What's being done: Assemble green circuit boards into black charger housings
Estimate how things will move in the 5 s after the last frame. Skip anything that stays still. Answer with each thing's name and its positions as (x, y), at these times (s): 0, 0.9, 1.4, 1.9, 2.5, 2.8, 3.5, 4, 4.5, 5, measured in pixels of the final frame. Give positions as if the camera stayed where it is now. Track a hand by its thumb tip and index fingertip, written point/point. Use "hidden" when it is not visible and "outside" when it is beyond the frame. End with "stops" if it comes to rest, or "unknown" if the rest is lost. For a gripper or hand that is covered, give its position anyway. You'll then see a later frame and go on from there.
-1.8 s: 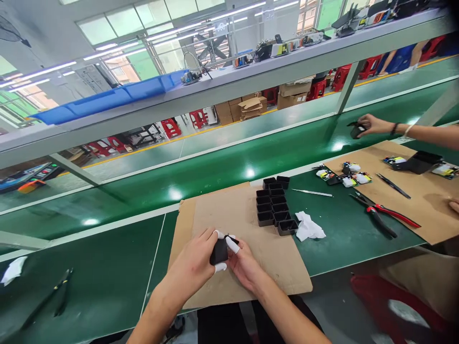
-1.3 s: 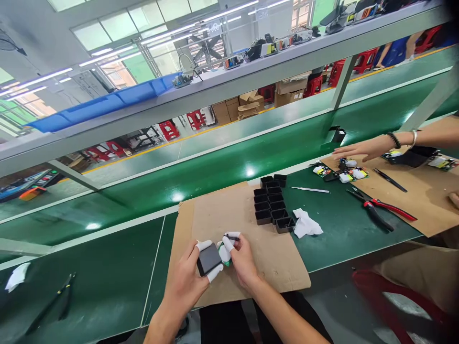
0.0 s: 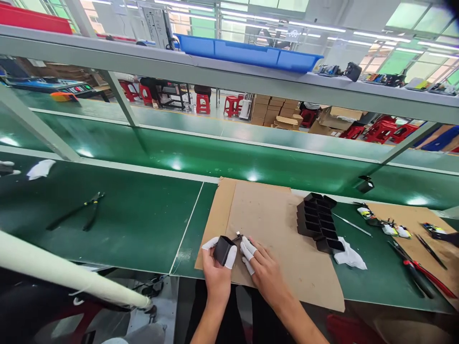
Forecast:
black charger housing: (223, 250) (232, 263) (305, 321) outside outside outside outside outside outside outside
green circuit board with black cap: (240, 241) (265, 240) outside outside outside outside outside outside outside (309, 325)
left hand: (233, 246)/(219, 240) (243, 272)/(222, 246) outside/(294, 290) outside/(335, 319) outside outside outside outside outside/(329, 336) outside/(302, 311)
right hand: (253, 262)/(237, 249) (266, 249)/(260, 239) outside/(366, 301) outside outside outside outside outside outside outside/(334, 311)

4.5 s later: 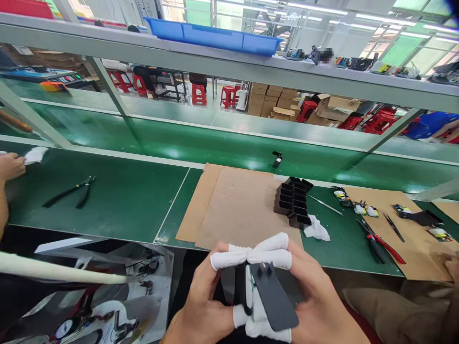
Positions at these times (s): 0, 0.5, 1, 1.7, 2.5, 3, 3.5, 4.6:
black charger housing: (240, 289) (245, 285) (240, 268) (233, 246) (211, 216) (212, 216) (202, 216) (223, 218)
green circuit board with black cap: (254, 290) (240, 262) (240, 240) (221, 220) (210, 207) (212, 208) (201, 208) (224, 210)
left hand: (261, 315)/(244, 261) (231, 291)/(238, 254) (222, 253)/(244, 248) (232, 255)/(226, 244) (210, 224)/(212, 214) (213, 224)/(215, 219) (203, 222)/(202, 218) (222, 225)/(215, 215)
right hand: (246, 321)/(247, 265) (255, 318)/(263, 253) (248, 292)/(255, 247) (233, 237)/(238, 224) (249, 214)/(246, 216) (250, 215)/(247, 218) (250, 216)/(247, 218) (226, 230)/(226, 211)

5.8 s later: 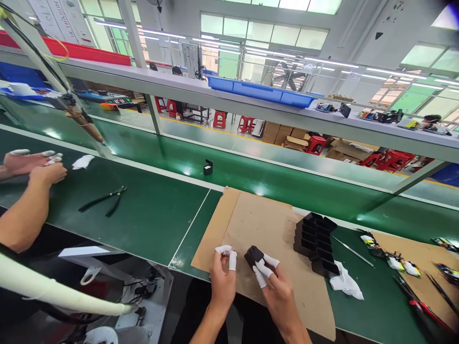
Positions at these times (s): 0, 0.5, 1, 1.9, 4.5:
black charger housing: (254, 258) (254, 260) (287, 264) (267, 258) (272, 250)
left hand: (232, 252)/(231, 250) (233, 252)/(232, 251) (235, 251)/(232, 248) (236, 251)/(233, 249) (258, 263)/(249, 244)
right hand: (259, 272)/(251, 260) (260, 275)/(253, 263) (297, 273)/(284, 259) (274, 273)/(265, 260) (274, 259)/(272, 251)

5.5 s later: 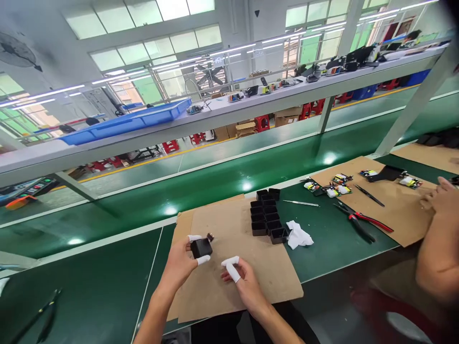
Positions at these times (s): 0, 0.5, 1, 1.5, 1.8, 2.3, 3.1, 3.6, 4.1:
black charger housing: (201, 248) (225, 251) (223, 270) (218, 275) (217, 276) (216, 278) (200, 291) (203, 305) (206, 301)
green circuit board with black cap: (210, 239) (238, 246) (236, 260) (232, 264) (232, 265) (231, 265) (211, 272) (214, 280) (216, 280)
left hand: (209, 255)/(202, 240) (230, 262)/(223, 242) (226, 285)/(219, 262) (220, 290)/(214, 264) (219, 290)/(213, 264) (221, 291)/(212, 268) (201, 301)/(195, 281) (208, 318)/(200, 292) (210, 308)/(203, 291)
right hand: (227, 264)/(223, 265) (239, 250)/(228, 247) (231, 256)/(230, 252) (224, 261)/(226, 254) (225, 260)/(225, 256) (224, 260)/(224, 255) (207, 289)/(211, 288) (208, 313)/(219, 294) (213, 306)/(224, 291)

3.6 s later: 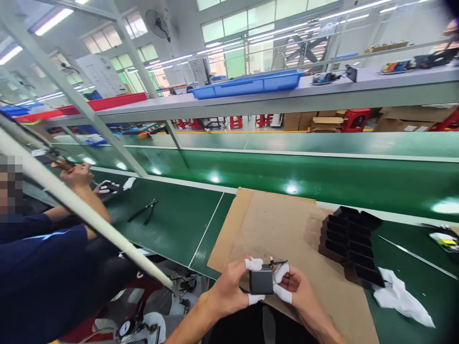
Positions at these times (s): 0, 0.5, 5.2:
black charger housing: (261, 282) (261, 279) (232, 231)
green circuit board with black cap: (276, 268) (275, 267) (232, 229)
left hand: (264, 296)/(263, 270) (263, 287)/(262, 269) (334, 241)/(332, 234)
right hand: (267, 294)/(276, 282) (264, 287)/(276, 281) (445, 275)/(445, 277)

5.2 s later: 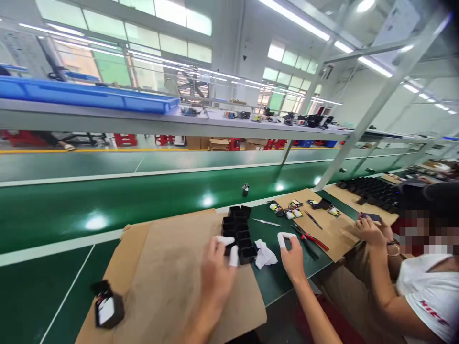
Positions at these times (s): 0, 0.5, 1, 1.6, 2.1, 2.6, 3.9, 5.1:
black charger housing: (228, 248) (216, 257) (199, 289) outside outside outside outside outside
green circuit board with black cap: (275, 207) (273, 204) (254, 226) outside outside hidden hidden outside
left hand: (225, 247)/(225, 241) (219, 252)/(221, 252) (193, 262)/(195, 263) outside outside outside outside outside
right hand: (278, 234)/(279, 235) (269, 199)/(274, 199) (265, 227)/(253, 220) outside/(210, 320) outside unknown

